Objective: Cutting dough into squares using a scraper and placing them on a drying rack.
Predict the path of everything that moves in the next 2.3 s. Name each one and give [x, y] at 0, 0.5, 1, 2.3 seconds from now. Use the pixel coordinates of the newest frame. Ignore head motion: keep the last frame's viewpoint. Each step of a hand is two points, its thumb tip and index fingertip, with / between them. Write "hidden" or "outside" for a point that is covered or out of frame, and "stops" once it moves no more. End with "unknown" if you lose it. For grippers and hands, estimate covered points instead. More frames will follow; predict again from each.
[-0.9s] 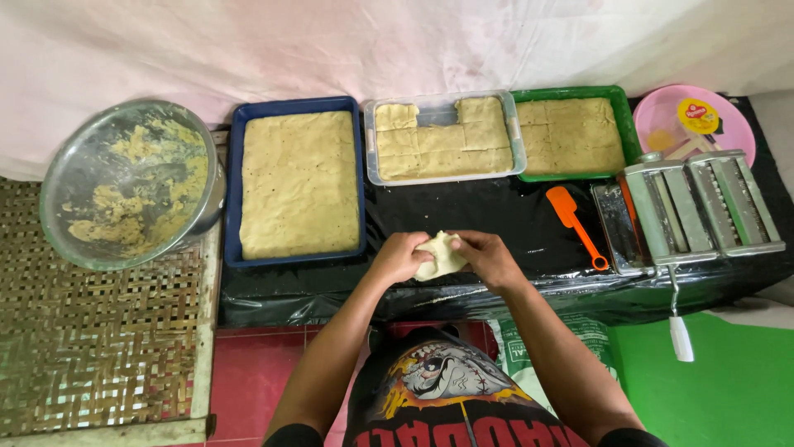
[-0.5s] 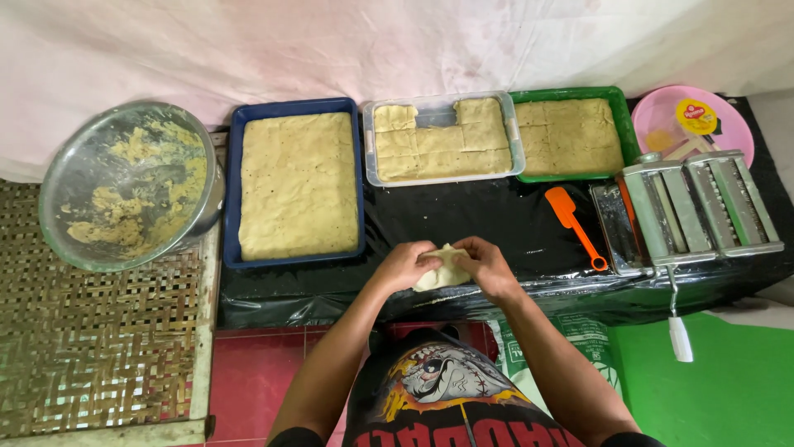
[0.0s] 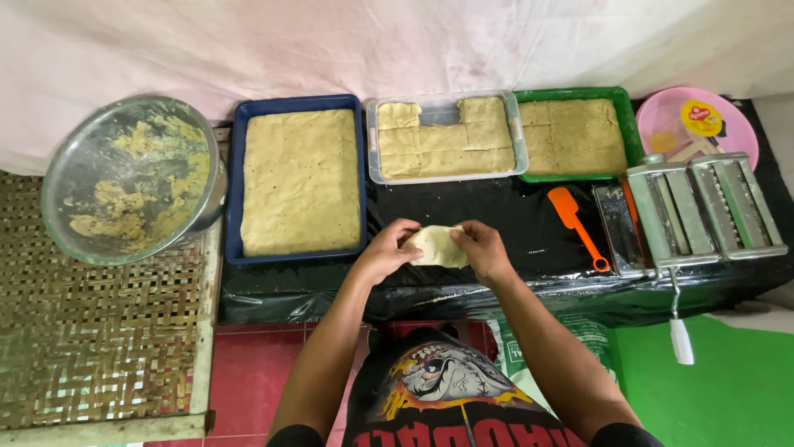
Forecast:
small piece of pale dough: [437, 247] [429, 222] [431, 223] [445, 234]
left hand: [423, 253]/[421, 228] [416, 229]/[413, 213] [413, 225]/[413, 205] [442, 217]/[439, 203]
right hand: [453, 231]/[451, 231] [436, 220]/[442, 197] [440, 222]/[451, 199] [449, 214]/[447, 215]

